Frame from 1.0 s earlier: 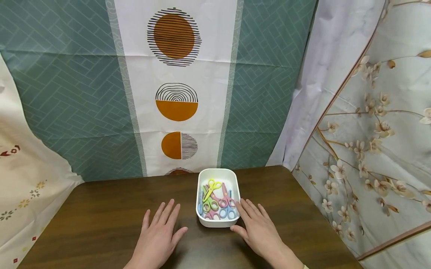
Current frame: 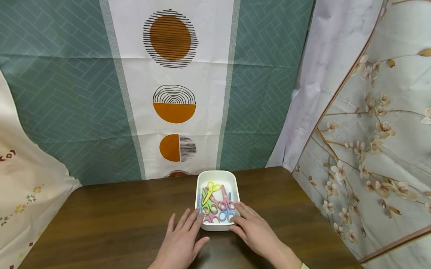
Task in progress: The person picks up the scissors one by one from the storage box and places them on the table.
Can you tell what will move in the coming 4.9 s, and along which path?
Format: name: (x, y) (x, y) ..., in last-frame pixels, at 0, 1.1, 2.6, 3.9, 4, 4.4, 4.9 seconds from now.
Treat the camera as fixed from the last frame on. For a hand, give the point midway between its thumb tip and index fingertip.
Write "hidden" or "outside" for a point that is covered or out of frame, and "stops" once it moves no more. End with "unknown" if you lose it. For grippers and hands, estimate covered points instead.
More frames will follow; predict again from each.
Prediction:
left hand: (204, 228) (214, 231) (217, 223) (222, 210) (222, 210) (224, 206) (225, 204)
right hand: (229, 227) (236, 219) (238, 226) stops

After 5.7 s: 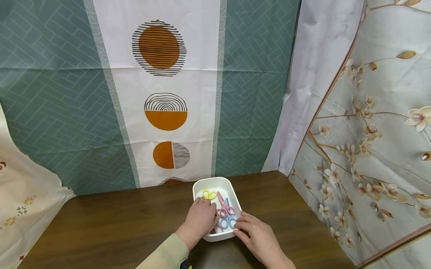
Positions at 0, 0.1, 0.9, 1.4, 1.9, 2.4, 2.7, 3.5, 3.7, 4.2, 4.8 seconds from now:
yellow scissors: (209, 196) (209, 196) (209, 196) (211, 196) (211, 195) (216, 194) (217, 197) (208, 200) (203, 203) (187, 209) (174, 217)
left hand: (213, 214) (210, 214) (206, 210) (207, 210) (207, 210) (207, 206) (205, 208) (192, 208) (187, 211) (170, 218) (158, 226)

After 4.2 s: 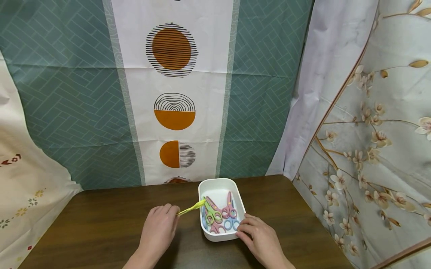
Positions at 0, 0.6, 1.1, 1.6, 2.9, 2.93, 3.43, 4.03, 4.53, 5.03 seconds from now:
yellow scissors: (193, 208) (180, 215) (177, 222) (169, 230) (164, 230) (164, 230) (163, 230) (159, 227) (156, 223) (145, 218)
left hand: (175, 216) (163, 224) (159, 229) (153, 227) (179, 237) (179, 238) (176, 247) (167, 245) (168, 244) (156, 236)

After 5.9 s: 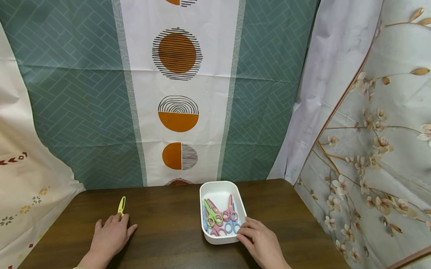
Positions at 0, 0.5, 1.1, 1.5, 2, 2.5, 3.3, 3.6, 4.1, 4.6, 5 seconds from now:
yellow scissors: (121, 208) (107, 205) (98, 203) (95, 202) (95, 202) (97, 202) (93, 207) stops
left hand: (129, 224) (114, 220) (105, 216) (102, 217) (101, 216) (101, 214) (124, 208) (140, 209) (166, 212) (185, 215) (195, 217)

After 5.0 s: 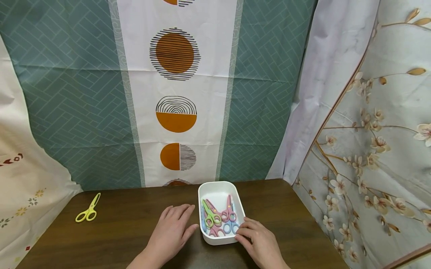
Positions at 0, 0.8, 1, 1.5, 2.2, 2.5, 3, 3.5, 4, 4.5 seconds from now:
left hand: (194, 218) (210, 220) (214, 219) (219, 218) (219, 220) (218, 222) (216, 225) stops

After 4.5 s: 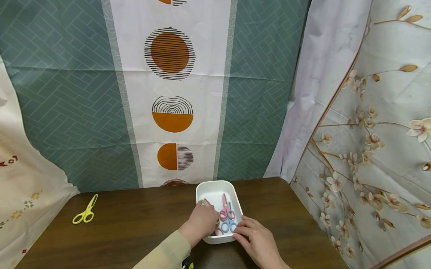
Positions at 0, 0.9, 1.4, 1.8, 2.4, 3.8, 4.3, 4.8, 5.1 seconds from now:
green scissors: (207, 209) (207, 205) (207, 205) (216, 210) (216, 209) (178, 202) (161, 206) (150, 213) (148, 215)
left hand: (211, 225) (213, 223) (215, 221) (215, 220) (211, 214) (175, 207) (156, 212) (148, 217) (147, 224)

